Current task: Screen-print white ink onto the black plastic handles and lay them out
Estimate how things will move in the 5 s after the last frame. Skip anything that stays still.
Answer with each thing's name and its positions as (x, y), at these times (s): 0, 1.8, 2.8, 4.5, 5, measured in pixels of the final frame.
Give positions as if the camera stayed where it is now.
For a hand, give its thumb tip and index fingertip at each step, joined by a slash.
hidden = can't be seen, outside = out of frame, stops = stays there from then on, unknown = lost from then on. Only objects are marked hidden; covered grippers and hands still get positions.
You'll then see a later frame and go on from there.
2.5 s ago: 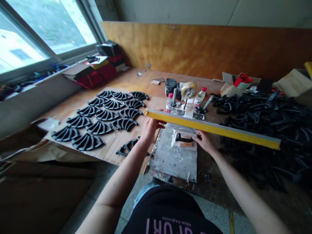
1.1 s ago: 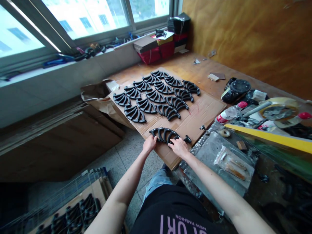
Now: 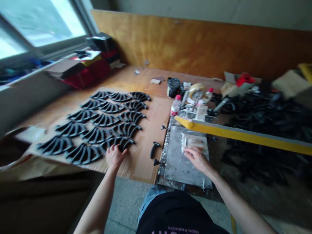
yellow-edged printing screen frame: (234, 133) (194, 153) (189, 154) (208, 126) (209, 125)
small ink-covered squeegee: (201, 113) (201, 113) (197, 146) (202, 112) (202, 112)
curved black plastic handle: hidden hidden hidden (228, 149) (196, 143)
left hand: (125, 150)/(118, 146) (175, 143)/(175, 144) (173, 154)/(168, 147) unknown
right hand: (186, 153)/(183, 152) (221, 133)/(219, 129) (198, 147)/(193, 147) (224, 149)/(229, 142) (193, 147)/(191, 143)

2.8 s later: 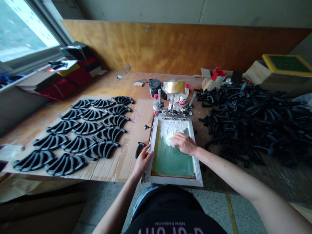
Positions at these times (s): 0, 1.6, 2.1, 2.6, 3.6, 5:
yellow-edged printing screen frame: (174, 150) (189, 120) (187, 119) (176, 150) (173, 150) (186, 120)
small ink-covered squeegee: (175, 140) (177, 108) (177, 108) (177, 108) (174, 137) (177, 109)
curved black plastic handle: hidden (207, 139) (174, 137) hidden hidden (124, 154)
right hand: (176, 140)/(172, 141) (204, 140)/(209, 132) (174, 142)/(172, 138) (196, 124)/(195, 122) (174, 139)/(172, 139) (217, 139)/(213, 139)

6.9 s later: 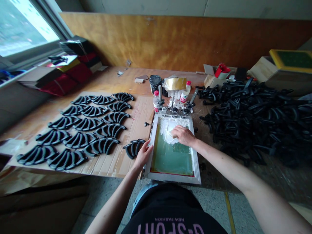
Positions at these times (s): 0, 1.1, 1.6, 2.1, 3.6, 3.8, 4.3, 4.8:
yellow-edged printing screen frame: (173, 148) (191, 115) (191, 115) (191, 115) (191, 115) (191, 115) (188, 114) (177, 144)
small ink-covered squeegee: (174, 135) (179, 106) stops
curved black plastic handle: hidden (169, 140) (123, 159) (126, 155) (122, 156) stops
curved black plastic handle: hidden hidden (223, 139) (188, 128) (174, 136) (173, 135) (174, 134) hidden
left hand: (154, 146)/(152, 141) (161, 141)/(165, 143) (125, 154)/(128, 162) (127, 145)/(129, 151) (144, 131)/(146, 137) (145, 127)/(148, 133) (141, 110)/(150, 118) (147, 132)/(152, 134)
right hand: (177, 136)/(173, 138) (170, 145)/(169, 143) (222, 140)/(219, 140) (192, 131)/(189, 129) (173, 141)/(171, 133) (170, 142)/(168, 133) (171, 140)/(170, 132) (196, 125)/(194, 122)

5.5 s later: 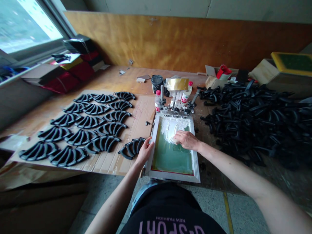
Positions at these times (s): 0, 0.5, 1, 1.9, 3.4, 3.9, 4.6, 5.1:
yellow-edged printing screen frame: (174, 146) (173, 147) (187, 124) (193, 109) stops
small ink-covered squeegee: (175, 138) (176, 132) (176, 107) stops
curved black plastic handle: (126, 151) (126, 151) (126, 151) (126, 151) (115, 153) (115, 152) (115, 150) (115, 149)
curved black plastic handle: hidden hidden (177, 135) (119, 158) (118, 158) (117, 156) (114, 155) (113, 155)
curved black plastic handle: hidden hidden hidden (219, 142) (176, 135) stops
left hand: (154, 143)/(152, 139) (154, 142)/(152, 138) (144, 112)/(152, 113) (121, 158)/(125, 165) (130, 157)/(129, 153) (127, 155)/(127, 153) (125, 154)/(123, 150) (127, 154)/(123, 150)
right hand: (179, 139)/(176, 141) (174, 134)/(172, 132) (190, 127)/(190, 127) (220, 144)/(217, 142) (132, 150)/(132, 148) (133, 151)/(135, 150) (133, 153)/(131, 149) (133, 153)/(131, 149)

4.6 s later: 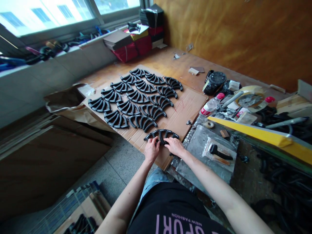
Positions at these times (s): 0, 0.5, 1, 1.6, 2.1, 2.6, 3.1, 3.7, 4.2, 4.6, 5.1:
yellow-edged printing screen frame: (268, 138) (268, 138) (268, 138) (268, 138) (268, 138) (268, 138) (268, 138) (217, 167) (207, 161) (206, 161) (209, 163)
small ink-covered squeegee: (242, 125) (242, 125) (242, 125) (242, 125) (242, 125) (242, 125) (242, 125) (242, 125) (235, 140) (234, 166) (242, 156)
curved black plastic handle: (174, 136) (175, 137) (174, 138) (175, 113) (201, 97) (198, 94) stops
curved black plastic handle: (168, 135) (169, 135) (168, 136) (169, 110) (197, 95) (195, 92) stops
curved black plastic handle: (161, 136) (162, 136) (162, 135) (164, 108) (192, 93) stops
curved black plastic handle: (156, 136) (156, 136) (156, 136) (158, 107) (188, 92) stops
curved black plastic handle: (149, 138) (149, 138) (150, 138) (151, 109) (182, 93) stops
left hand: (159, 142)/(157, 137) (161, 144)/(158, 138) (167, 144)/(164, 139) (172, 118)/(166, 113) (198, 100)/(193, 97) (197, 99)/(192, 94) (204, 113)/(202, 115) (210, 144)/(206, 143) (196, 148)/(192, 141) (197, 148)/(193, 143) (201, 150)/(195, 143)
right hand: (166, 145)/(164, 139) (167, 145)/(165, 140) (168, 145)/(168, 143) (167, 141)/(168, 140) (163, 148)/(166, 139) (166, 143)/(169, 140) (171, 149)/(173, 146) (267, 171)/(260, 165) (231, 141)/(231, 140) (228, 163)/(224, 164) (225, 151)/(225, 147)

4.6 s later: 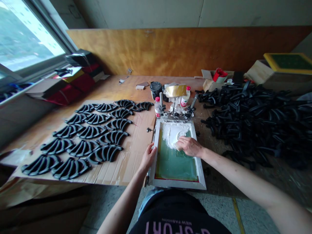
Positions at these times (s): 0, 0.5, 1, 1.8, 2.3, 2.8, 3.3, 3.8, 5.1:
yellow-edged printing screen frame: (176, 153) (177, 153) (187, 126) (172, 121) (181, 120) (178, 150) (176, 153) (176, 152) (183, 124)
small ink-covered squeegee: (178, 144) (175, 135) (179, 113) (179, 113) (179, 113) (179, 113) (176, 133) (177, 144) (176, 111)
curved black plastic handle: (177, 141) (177, 141) (177, 141) (141, 148) stops
curved black plastic handle: hidden hidden hidden (225, 160) (178, 141) hidden hidden hidden hidden
left hand: (156, 148)/(156, 145) (157, 147)/(155, 144) (148, 122)/(153, 120) (143, 147)/(142, 154) (145, 121)/(150, 126) (150, 140)/(154, 139) (155, 149)/(154, 144) (156, 149)/(154, 145) unknown
right hand: (180, 144)/(179, 147) (175, 137)/(173, 134) (188, 136)/(188, 132) (222, 154)/(226, 151) (183, 143)/(179, 140) (198, 128)/(196, 124) (179, 135)/(177, 136) (180, 143)/(175, 144) (226, 154)/(225, 149)

